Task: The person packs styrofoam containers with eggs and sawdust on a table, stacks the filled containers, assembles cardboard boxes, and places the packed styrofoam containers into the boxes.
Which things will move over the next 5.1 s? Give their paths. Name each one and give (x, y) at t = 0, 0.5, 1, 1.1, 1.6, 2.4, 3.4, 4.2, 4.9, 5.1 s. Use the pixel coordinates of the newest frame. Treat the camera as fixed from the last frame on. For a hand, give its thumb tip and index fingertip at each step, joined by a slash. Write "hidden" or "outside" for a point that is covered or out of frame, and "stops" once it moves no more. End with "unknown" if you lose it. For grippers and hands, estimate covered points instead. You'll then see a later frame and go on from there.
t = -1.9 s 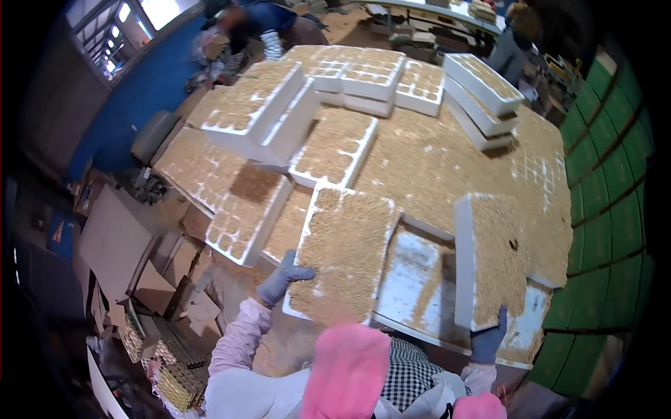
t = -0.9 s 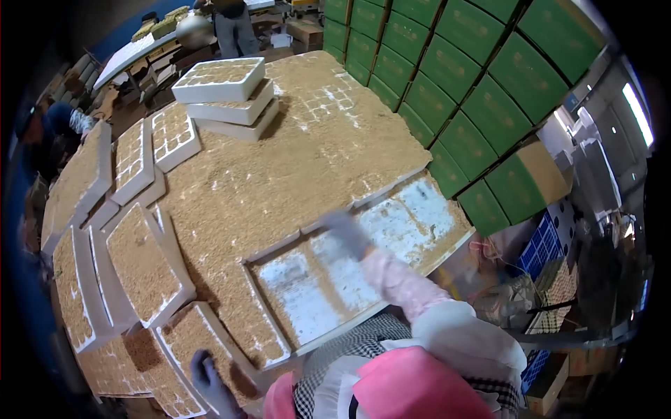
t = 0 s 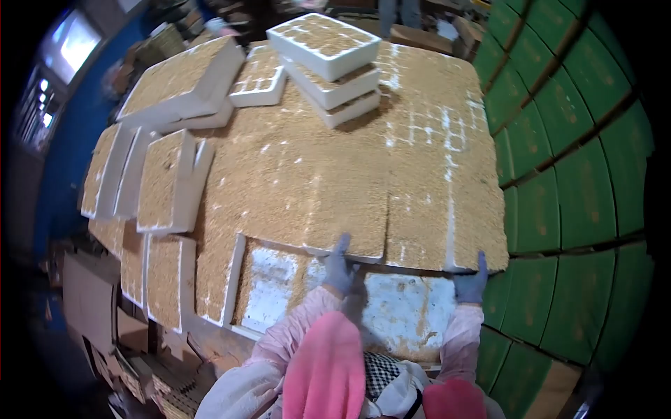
sawdust-filled styrofoam tray: (348, 215) (226, 261) (139, 293) (139, 287) (147, 283) stops
sawdust-filled styrofoam tray: (477, 225) (448, 225) (185, 171) (178, 169) (165, 176) stops
sawdust-filled styrofoam tray: (356, 157) (356, 157) (356, 157) (356, 157) (356, 157) (285, 196) (123, 311) (122, 284) stops
sawdust-filled styrofoam tray: (419, 173) (419, 173) (419, 173) (419, 173) (419, 173) (392, 218) (152, 158) (129, 170) stops
sawdust-filled styrofoam tray with visible cells: hidden hidden hidden hidden (345, 128) (345, 128) (345, 128) (345, 128) (359, 137) (347, 202)
sawdust-filled styrofoam tray: hidden hidden hidden hidden (402, 136) (402, 136) (402, 136) (402, 136) (419, 147) (414, 208)
left hand: (344, 235)/(349, 235) (212, 317)/(231, 300) (141, 328)/(147, 316) (138, 321)/(146, 309) (141, 326)/(151, 334) (270, 224)/(280, 225) (126, 353)/(132, 339) (214, 292)/(232, 291) (336, 174)/(327, 178) (316, 252)/(304, 242)
right hand: (480, 257)/(473, 249) (459, 285)/(447, 266) (167, 213)/(176, 204) (153, 207)/(163, 201) (381, 242)/(403, 247) (400, 262)/(399, 253) (127, 204)/(137, 194) (390, 202)/(385, 206) (417, 186)/(411, 187) (410, 261)/(416, 253)

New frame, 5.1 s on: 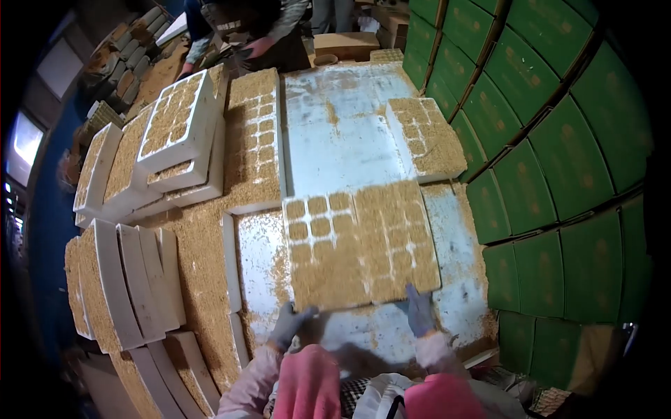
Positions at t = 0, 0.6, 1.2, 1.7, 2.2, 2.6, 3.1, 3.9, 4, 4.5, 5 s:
sawdust-filled styrofoam tray with visible cells: (325, 251) (328, 352) (69, 375) (74, 304) stops
sawdust-filled styrofoam tray: (396, 239) (405, 337) (79, 356) (83, 303) (71, 299) stops
sawdust-filled styrofoam tray: hidden hidden hidden (101, 373) (101, 373) (101, 373) (101, 373) (93, 304) (93, 302) (76, 314) (97, 340)
sawdust-filled styrofoam tray: (96, 315) (96, 315) (96, 315) (96, 315) (96, 315) (96, 315) (96, 315) (96, 310) (93, 308) (92, 307) (75, 313)
left hand: (312, 308)/(297, 299) (315, 348)/(293, 316) unknown
right hand: (409, 285)/(412, 274) (430, 345)/(445, 322) (98, 362)/(102, 347) (86, 284)/(109, 286) (317, 413)/(315, 416) (187, 404)/(191, 403) (119, 351)/(119, 353) (109, 323)/(119, 325) (110, 319)/(119, 322) (93, 331)/(99, 329) (120, 361)/(123, 361)

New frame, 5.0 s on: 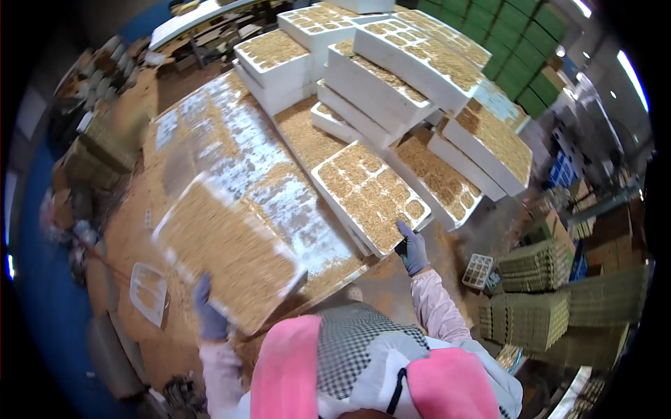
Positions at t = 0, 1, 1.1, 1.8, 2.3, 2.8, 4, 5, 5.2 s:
sawdust-filled styrofoam tray: (370, 196) (350, 212) stops
sawdust-filled styrofoam tray: (226, 253) (381, 199) stops
sawdust-filled styrofoam tray: (256, 256) (247, 252) (244, 246) hidden hidden hidden hidden hidden hidden
bunch of cardboard sheets: hidden hidden hidden (391, 379) (391, 379) (391, 379) (410, 356) (414, 373) (425, 375)
left hand: (205, 278)/(212, 264) (242, 278)/(237, 273) (235, 274)/(229, 265) (441, 224)/(438, 201) (488, 324)/(490, 311) (412, 367)/(413, 358) (408, 347)/(409, 345) (427, 367)/(420, 368) (430, 374)/(426, 372)
right hand: (403, 219)/(399, 226) (282, 269)/(294, 253) (288, 269)/(299, 250) (376, 401)/(375, 401) (363, 407)/(356, 406) (380, 403)/(369, 405) (365, 392)/(365, 401) (378, 390)/(379, 389) (391, 399)/(393, 396)

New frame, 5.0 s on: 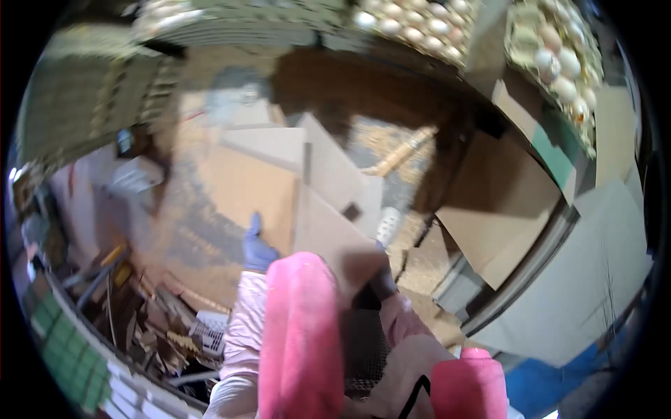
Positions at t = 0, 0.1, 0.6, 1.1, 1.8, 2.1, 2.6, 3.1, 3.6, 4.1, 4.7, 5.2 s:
bunch of cardboard sheets: (294, 199) (264, 223) hidden outside hidden hidden hidden hidden hidden hidden hidden hidden
small tan cardboard square: (614, 131) (614, 131) (614, 131) (614, 131) (614, 131) (614, 131) (614, 131) (613, 216) (578, 315) (572, 329) stops
stack of cardboard squares: hidden hidden hidden hidden hidden hidden hidden hidden hidden (506, 350) (516, 360) (520, 370)
left hand: (256, 217)/(272, 211) (248, 254)/(257, 241) unknown
right hand: (367, 256)/(366, 246) (357, 296)/(353, 283) outside (180, 389)/(170, 371) outside/(306, 403) (432, 388)/(431, 380) (497, 350)/(496, 341) (502, 328)/(494, 320) (500, 348)/(482, 343) (503, 360)/(494, 345) (525, 358)/(522, 360) (508, 382)/(506, 378)

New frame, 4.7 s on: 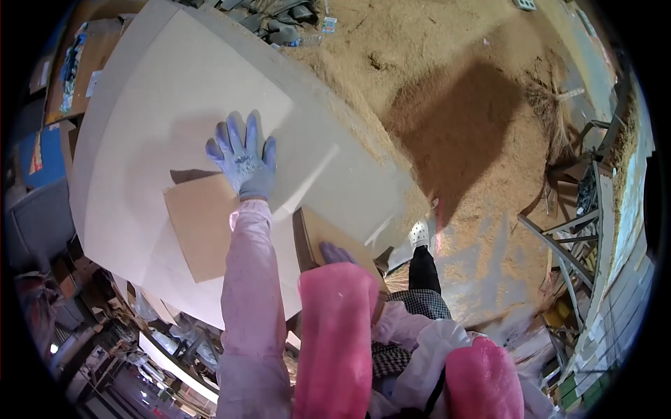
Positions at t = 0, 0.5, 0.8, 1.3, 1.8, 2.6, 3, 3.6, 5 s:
stack of cardboard squares: (335, 249) (332, 264) (334, 301) (302, 280) (278, 287) (372, 327) (447, 358) hidden hidden
left hand: (269, 139)/(254, 113) (264, 222)/(250, 200) (262, 221)/(250, 201) (261, 207)/(250, 186) (266, 199)/(255, 175) (251, 237)/(242, 212) (407, 377)/(413, 334) unknown
right hand: (324, 273)/(325, 245) (362, 291)/(361, 261) (354, 304)/(351, 270) (309, 271)/(307, 239) (287, 281)/(308, 255) (397, 339)/(409, 315) (488, 352)/(486, 339) (558, 418)/(566, 408) (513, 404)/(509, 401)

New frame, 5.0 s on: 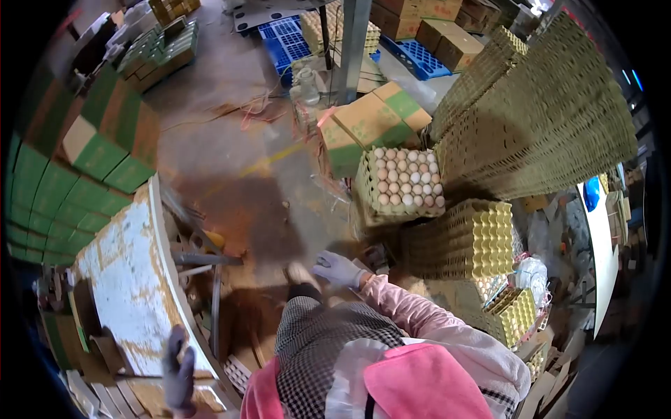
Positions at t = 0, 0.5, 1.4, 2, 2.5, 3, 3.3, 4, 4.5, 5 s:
bundle of flattened green and brown boxes: (375, 126) (375, 126) (363, 130) (375, 150) (372, 153) (353, 147) (359, 146) (316, 141) (169, 221) (157, 318)
left hand: (189, 353)/(178, 333) (266, 176)/(261, 177) (341, 134)/(328, 132) (341, 151)/(332, 152) (338, 155)/(331, 155) (310, 142)/(312, 145) (319, 131)/(322, 135) (264, 152)/(266, 157) (154, 311)/(144, 309) (193, 389)/(179, 383)
right hand: (315, 268)/(320, 254) (389, 126)/(389, 129) (383, 117)/(387, 116) (415, 123)/(419, 133) (412, 125)/(418, 135) (398, 128)/(401, 136) (406, 121)/(410, 130) (374, 102)/(377, 104) (223, 146)/(207, 140) (144, 246)/(130, 252)

